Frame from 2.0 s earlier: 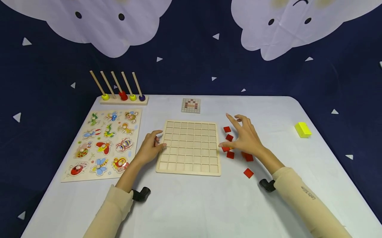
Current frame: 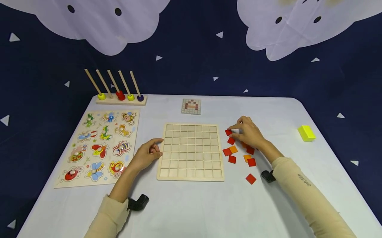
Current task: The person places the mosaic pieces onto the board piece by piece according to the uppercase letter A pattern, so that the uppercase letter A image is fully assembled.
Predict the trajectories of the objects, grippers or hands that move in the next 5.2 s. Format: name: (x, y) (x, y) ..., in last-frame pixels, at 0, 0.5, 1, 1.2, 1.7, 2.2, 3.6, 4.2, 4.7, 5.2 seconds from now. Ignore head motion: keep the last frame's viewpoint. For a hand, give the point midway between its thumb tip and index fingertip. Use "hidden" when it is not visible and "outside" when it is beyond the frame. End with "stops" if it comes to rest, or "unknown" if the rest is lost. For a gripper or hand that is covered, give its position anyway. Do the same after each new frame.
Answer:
red square mosaic tile: (229, 132) (229, 132) (213, 128) (204, 127) (193, 127) stops
red square mosaic tile: (231, 141) (231, 141) (231, 141) (231, 141) hidden hidden (231, 140) (213, 132) (199, 131) (189, 133)
right hand: (230, 133) (231, 133) (213, 129) (204, 128) (193, 128) (191, 130) (233, 142) (216, 133) (201, 133) (191, 134)

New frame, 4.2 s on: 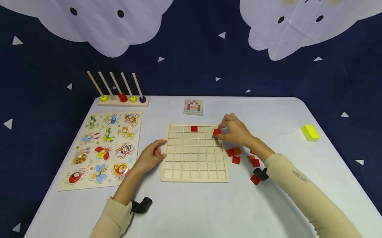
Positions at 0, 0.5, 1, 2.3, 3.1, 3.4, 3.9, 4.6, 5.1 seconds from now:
red square mosaic tile: (217, 132) (202, 132) (192, 134) (187, 135) stops
red square mosaic tile: (249, 138) (249, 138) (249, 138) (249, 138) (249, 138) (249, 137) (245, 133) (212, 134) (192, 138)
right hand: (219, 134) (204, 134) (194, 135) (215, 132) (252, 139) (252, 138) (247, 136) (214, 135) (194, 139)

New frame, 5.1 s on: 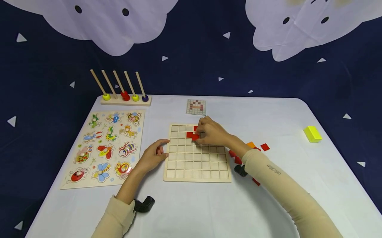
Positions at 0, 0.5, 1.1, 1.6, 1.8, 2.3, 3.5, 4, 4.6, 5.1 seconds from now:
red square mosaic tile: (195, 138) (183, 141) stops
red square mosaic tile: (232, 153) (232, 153) (232, 153) (232, 153) (232, 153) (233, 153) (204, 148) (187, 147) (181, 149) (181, 148)
right hand: (197, 139) (185, 142) (183, 142) (209, 141) (221, 146) (233, 154) (204, 149) (186, 149) (180, 150) (202, 148)

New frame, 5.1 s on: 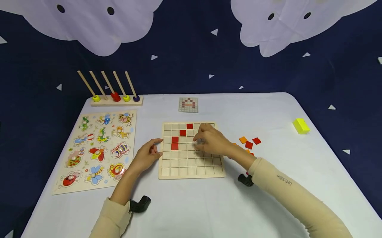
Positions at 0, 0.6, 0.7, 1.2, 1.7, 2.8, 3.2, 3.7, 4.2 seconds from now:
red square mosaic tile: (232, 155) (232, 155) (232, 155) (230, 154) (210, 152) (177, 154) stops
right hand: (195, 146) (231, 156) (233, 157) (232, 156) (211, 154) (178, 155) (175, 156) (195, 152) (239, 158)

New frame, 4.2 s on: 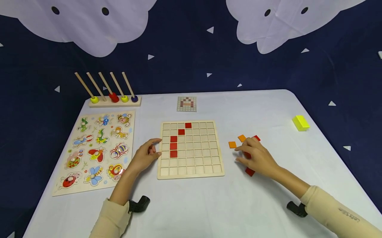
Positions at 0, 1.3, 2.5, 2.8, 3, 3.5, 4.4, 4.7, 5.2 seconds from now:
red square mosaic tile: (248, 155) (245, 154) (200, 132) (196, 131) stops
red square mosaic tile: (256, 138) (256, 138) (256, 138) (256, 138) (256, 138) (256, 139) (257, 139) (258, 139) (241, 136)
right hand: (237, 157) (249, 156) (201, 132) (198, 133) (198, 134) (222, 130) (260, 140) (260, 141) (242, 138)

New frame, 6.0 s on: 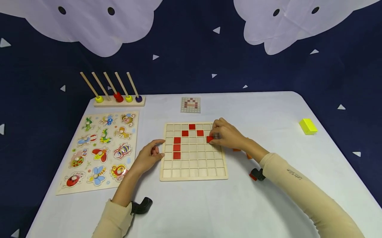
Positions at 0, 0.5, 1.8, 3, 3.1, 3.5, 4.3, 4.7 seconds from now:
red square mosaic tile: hidden hidden (253, 146) (233, 143) (228, 143) (211, 146) stops
right hand: (211, 141) (209, 142) (255, 146) (234, 145) (229, 146) (212, 147) (210, 148) (235, 157)

